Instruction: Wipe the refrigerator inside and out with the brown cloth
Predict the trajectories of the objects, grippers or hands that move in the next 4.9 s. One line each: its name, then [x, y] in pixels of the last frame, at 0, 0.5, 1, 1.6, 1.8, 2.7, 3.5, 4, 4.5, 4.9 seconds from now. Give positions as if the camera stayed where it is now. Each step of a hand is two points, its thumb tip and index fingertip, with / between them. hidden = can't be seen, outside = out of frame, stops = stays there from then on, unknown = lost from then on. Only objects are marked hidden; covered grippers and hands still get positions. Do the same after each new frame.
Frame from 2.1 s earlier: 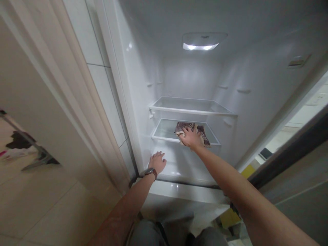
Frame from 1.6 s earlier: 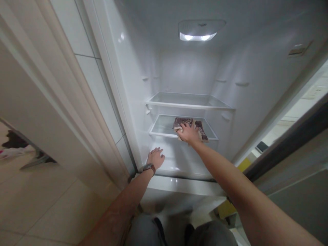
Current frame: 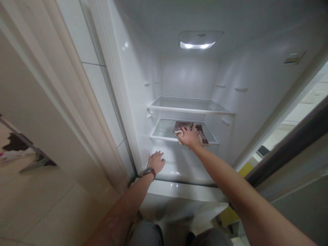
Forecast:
brown patterned cloth: [191, 132] [191, 132] [191, 132] [191, 132] [191, 131] [191, 132] [191, 131] [185, 126] [177, 122] [168, 127]
right hand: [178, 134]/[181, 130] [178, 134]/[181, 129] [178, 133]/[181, 129] [178, 134]/[181, 130] [178, 134]/[181, 130] [179, 134]/[181, 129] [179, 133]/[181, 128] [173, 126]/[177, 122] [165, 121]/[169, 119] [153, 129]/[158, 124]

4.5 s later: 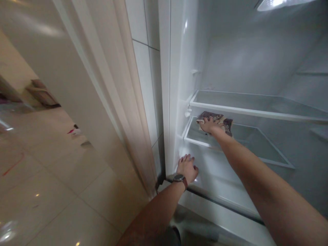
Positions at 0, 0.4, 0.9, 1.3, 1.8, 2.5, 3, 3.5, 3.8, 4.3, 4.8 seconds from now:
brown patterned cloth: [215, 123] [204, 128] [258, 138] [257, 139] [257, 143] [210, 135] [232, 139] [261, 144] [262, 144] [244, 133] [204, 123]
right hand: [200, 121]/[204, 119] [187, 129]/[192, 123] [236, 134]/[239, 130] [238, 135]/[241, 131] [236, 140]/[240, 134] [197, 135]/[198, 130] [217, 139]/[217, 132] [243, 141]/[245, 135] [243, 140]/[244, 135] [227, 129]/[229, 126] [191, 122]/[193, 118]

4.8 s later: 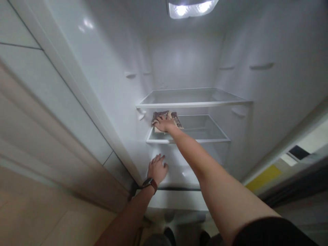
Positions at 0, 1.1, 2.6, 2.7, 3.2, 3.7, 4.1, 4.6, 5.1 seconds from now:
brown patterned cloth: [167, 121] [187, 130] [187, 132] [186, 132] [164, 134] [166, 124] [166, 123] [165, 133] [164, 121]
left hand: [164, 164]/[164, 156] [165, 163]/[164, 155] [198, 125]/[194, 120] [198, 127]/[191, 122] [174, 132]/[170, 124] [175, 122]/[170, 117] [176, 122]/[170, 116] [177, 130]/[171, 123] [175, 119]/[170, 114]
right hand: [154, 123]/[157, 118] [174, 135]/[176, 129] [200, 163]/[200, 158] stops

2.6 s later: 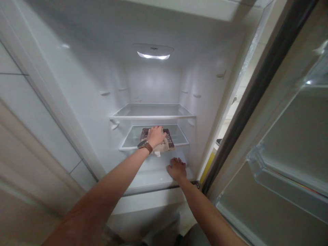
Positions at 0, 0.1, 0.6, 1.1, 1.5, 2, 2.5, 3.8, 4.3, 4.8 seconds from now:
brown patterned cloth: [157, 139] [157, 140] [137, 143] [141, 134] [141, 133] [139, 141] [140, 130] [146, 130] [149, 134] [152, 138]
left hand: [165, 133]/[163, 130] [167, 135]/[162, 131] [147, 140]/[144, 133] [149, 131]/[145, 127] [150, 131]/[145, 126] [149, 139]/[145, 133] [150, 129]/[145, 125] [156, 129]/[152, 125] [159, 133]/[154, 128] [162, 136]/[157, 131]

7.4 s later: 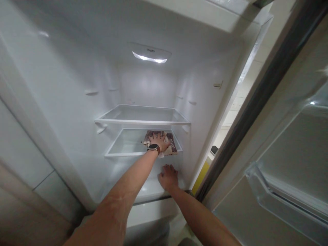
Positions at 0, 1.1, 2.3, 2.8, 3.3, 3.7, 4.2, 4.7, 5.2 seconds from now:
brown patterned cloth: [160, 142] [160, 146] [167, 142] [130, 137] [131, 134] [134, 133] [166, 135] [164, 134] [130, 134]
left hand: [171, 142]/[165, 135] [171, 145]/[166, 138] [176, 141]/[172, 134] [139, 135]/[134, 130] [141, 132]/[136, 127] [146, 132]/[138, 128] [176, 134]/[170, 129] [173, 135]/[168, 129] [140, 133]/[135, 127]

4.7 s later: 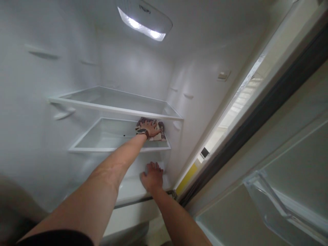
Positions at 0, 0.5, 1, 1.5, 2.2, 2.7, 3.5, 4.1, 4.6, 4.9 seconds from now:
brown patterned cloth: [151, 128] [110, 125] [110, 125] [110, 125] [140, 129] [152, 128] stops
left hand: [162, 130]/[157, 124] [123, 125]/[117, 117] [124, 124]/[118, 118] [125, 125]/[119, 118] [153, 129]/[145, 122] [164, 128]/[158, 121] stops

